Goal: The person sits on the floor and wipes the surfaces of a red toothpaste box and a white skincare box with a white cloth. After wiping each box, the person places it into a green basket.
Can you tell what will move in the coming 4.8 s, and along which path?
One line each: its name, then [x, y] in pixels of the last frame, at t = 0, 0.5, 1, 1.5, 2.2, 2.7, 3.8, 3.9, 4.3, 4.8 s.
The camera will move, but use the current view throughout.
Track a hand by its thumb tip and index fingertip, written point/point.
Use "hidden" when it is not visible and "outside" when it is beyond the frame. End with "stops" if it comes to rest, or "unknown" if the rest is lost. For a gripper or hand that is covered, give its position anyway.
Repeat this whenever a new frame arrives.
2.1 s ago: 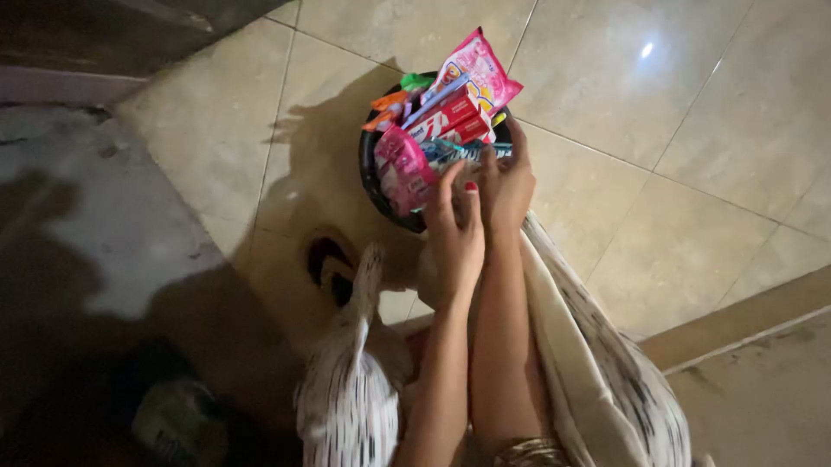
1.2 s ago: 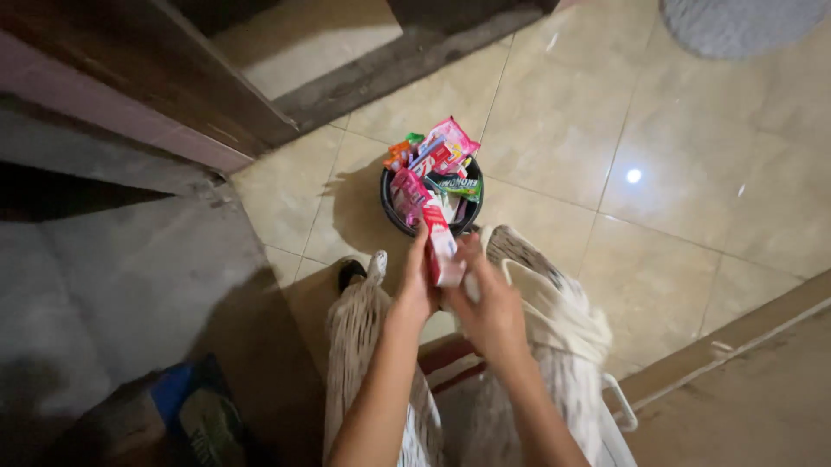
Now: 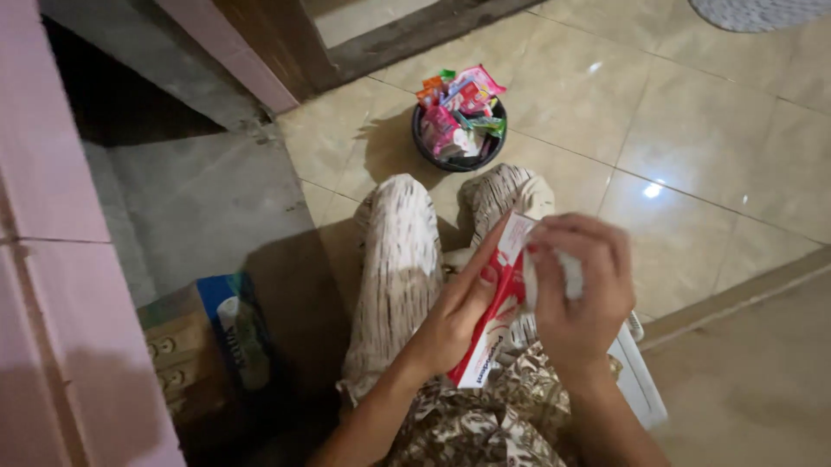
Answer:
red and white Pepsodent toothpaste box: [493, 301] [462, 285] [154, 268] [232, 291] [618, 408] [582, 411] [589, 358] [586, 363] [571, 353] [614, 380]
white cloth: [552, 279] [484, 309] [193, 196] [299, 320] [555, 337] [550, 349] [566, 343] [555, 351] [538, 356] [566, 386]
green plastic basket: outside outside outside outside [708, 330] [732, 421] outside stops
left hand: [484, 268]/[498, 218] [436, 266]/[446, 227] [33, 301]/[50, 219] [244, 305]/[247, 247] [651, 393]/[643, 367] [606, 391]/[597, 368] [601, 321]/[626, 327] [601, 325]/[623, 317] [582, 331]/[582, 321] [617, 349]/[622, 349]
right hand: [529, 253]/[531, 240] [478, 285]/[479, 275] outside [163, 162]/[131, 62] [709, 405]/[746, 418] [685, 464]/outside [598, 411]/[650, 407] [589, 416]/[648, 410] [572, 423]/[591, 388] [626, 437]/[648, 419]

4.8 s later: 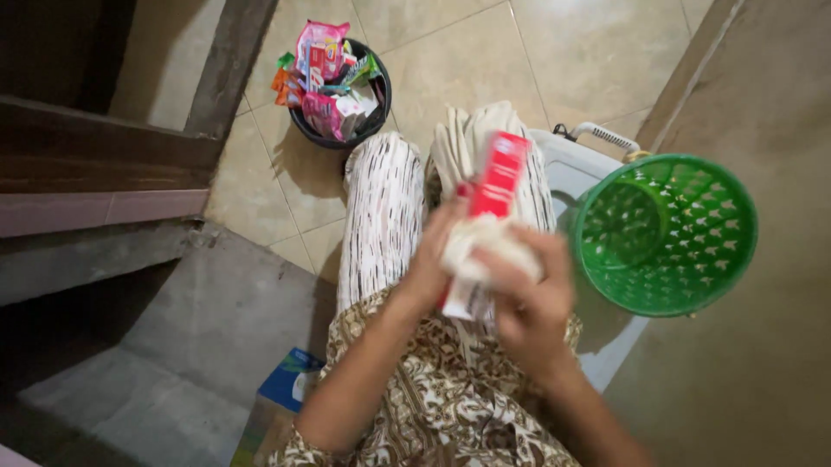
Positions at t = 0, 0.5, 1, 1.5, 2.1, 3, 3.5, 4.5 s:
red and white Pepsodent toothpaste box: [486, 223] [452, 191] [431, 181] [429, 188] [447, 190] [480, 210] [476, 219] [453, 189]
white cloth: [487, 249] [476, 262] [459, 259] [450, 263] [459, 255] [528, 221] [520, 215] [474, 254]
left hand: [451, 203]/[475, 191] [436, 173]/[444, 133] [410, 162]/[449, 168] [404, 164]/[448, 161] [404, 169]/[429, 120] [474, 222]/[474, 180] [468, 222]/[479, 185] [445, 140]/[450, 92]
right hand: [498, 276]/[484, 253] [487, 289]/[468, 265] [474, 287]/[451, 259] [463, 296]/[442, 270] [463, 282]/[446, 266] [534, 250]/[543, 221] [516, 236]/[520, 208] [470, 283]/[466, 263]

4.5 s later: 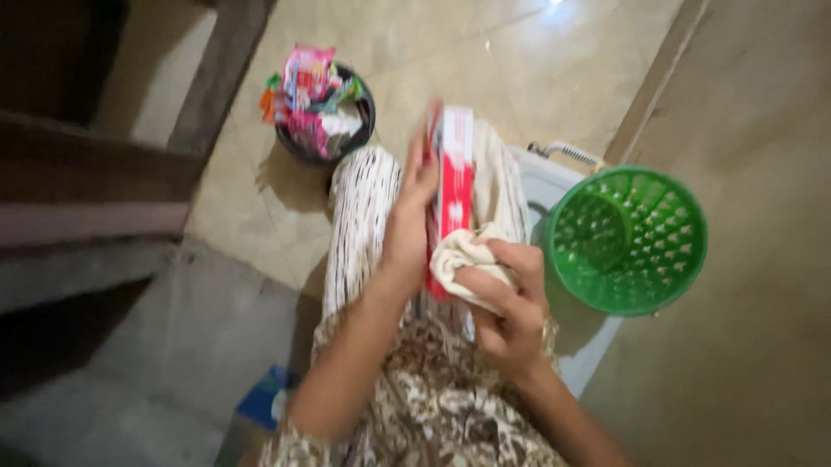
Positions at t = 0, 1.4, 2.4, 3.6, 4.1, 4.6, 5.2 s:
red and white Pepsodent toothpaste box: [451, 201] [452, 198] [463, 245] [459, 211] [477, 226] [482, 228] [475, 247]
white cloth: [471, 263] [489, 252] [519, 174] [497, 187] [520, 171] [517, 189] [533, 188]
left hand: [441, 155]/[447, 109] [439, 158]/[438, 153] [454, 194]/[485, 193] [461, 181]/[459, 131] [446, 175]/[483, 157] [473, 195]/[481, 160] [454, 185]/[497, 167]
right hand: [468, 292]/[463, 272] [473, 266]/[477, 262] [513, 204]/[520, 168] [499, 222]/[499, 187] [513, 192]/[517, 158] [515, 212]/[522, 179] [532, 200]/[541, 182]

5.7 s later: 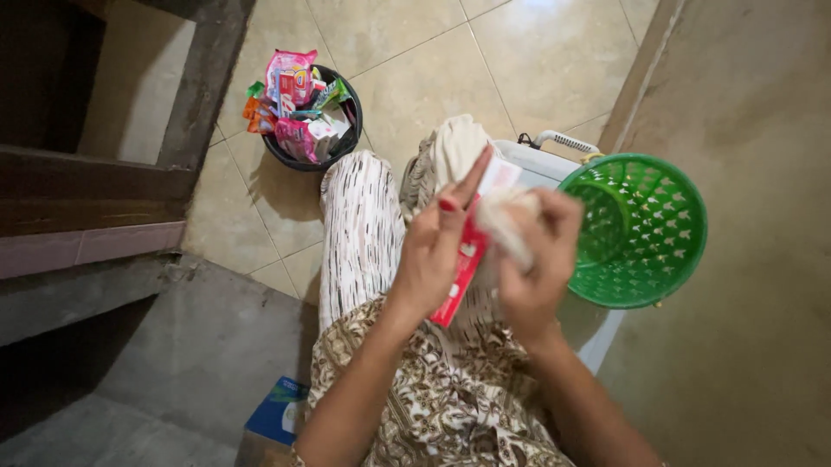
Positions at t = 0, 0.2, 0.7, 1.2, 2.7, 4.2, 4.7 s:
red and white Pepsodent toothpaste box: [473, 244] [512, 252] [743, 194] [777, 261] [613, 258] stops
red and white Pepsodent toothpaste box: [286, 91] hidden hidden hidden hidden [297, 105] [337, 148]
white cloth: [506, 218] [474, 164] [446, 229] [461, 243] [417, 190] [340, 127] [353, 172]
left hand: [450, 193]/[476, 154] [515, 226]/[501, 153] [673, 217]/[680, 158] [685, 264]/[732, 230] [519, 156]/[521, 115] [294, 108]/[267, 90] [277, 109]/[290, 87]
right hand: [503, 240]/[503, 206] [524, 209]/[537, 178] [446, 254]/[432, 240] [476, 250]/[455, 236] [517, 161]/[490, 122] [344, 100]/[342, 100] [369, 170]/[366, 147]

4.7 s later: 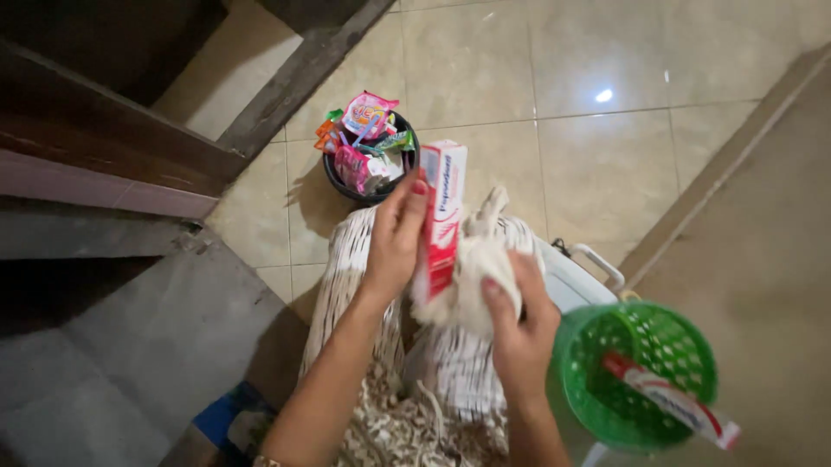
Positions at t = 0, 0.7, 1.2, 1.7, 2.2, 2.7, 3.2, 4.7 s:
red and white Pepsodent toothpaste box: [440, 223] [481, 315] [495, 354] [516, 351] [515, 347] [538, 363] [550, 365] [579, 392]
white cloth: [478, 275] outside [554, 441] [580, 443] [574, 449] [576, 446] [571, 431] [626, 444]
left hand: [422, 190]/[433, 167] [469, 261]/[507, 261] [487, 302]/[502, 270] [511, 300]/[527, 265] [508, 302]/[521, 264] [529, 307]/[558, 274] [545, 308]/[578, 267] [578, 340]/[605, 286]
right hand: [498, 281]/[499, 255] [646, 450]/[662, 418] [538, 433]/[524, 415] [540, 449]/[533, 427] [546, 453]/[537, 432] [571, 458]/[571, 438] [570, 431]/[564, 407] [640, 385]/[640, 355]

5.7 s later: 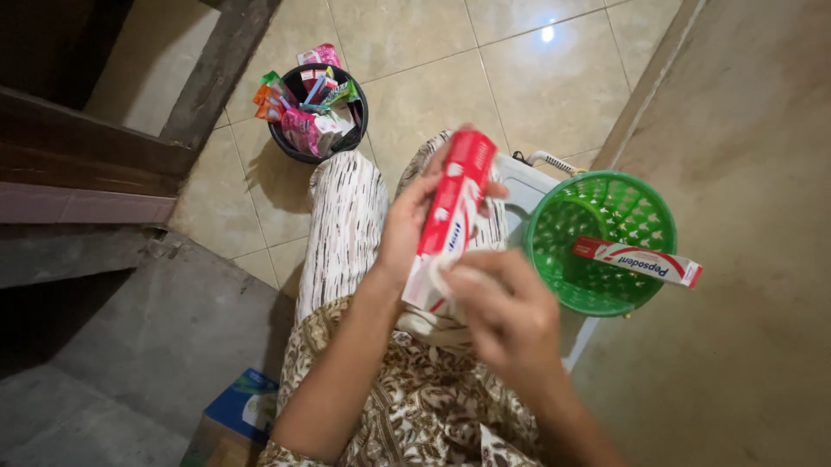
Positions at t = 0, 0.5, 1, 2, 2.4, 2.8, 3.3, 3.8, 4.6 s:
red and white Pepsodent toothpaste box: [451, 218] [444, 213] [459, 213] [490, 237] [485, 243] [458, 210] [447, 208] [472, 240] [443, 222]
white cloth: [454, 296] [453, 292] [461, 288] [517, 264] [526, 243] [455, 289] [447, 293] [508, 254] [441, 310]
left hand: [446, 177]/[480, 129] [444, 185]/[435, 138] [452, 182]/[457, 144] [493, 202]/[493, 144] [479, 198]/[490, 145] [449, 177]/[461, 128] [438, 174]/[457, 123] [484, 203]/[494, 144] [439, 171]/[442, 147]
right hand: [472, 291]/[460, 267] [458, 298]/[447, 277] [477, 294]/[466, 269] [517, 248]/[520, 222] [518, 221]/[527, 204] [467, 291]/[461, 270] [464, 296]/[456, 272] [507, 253]/[508, 228] [457, 296]/[443, 274]

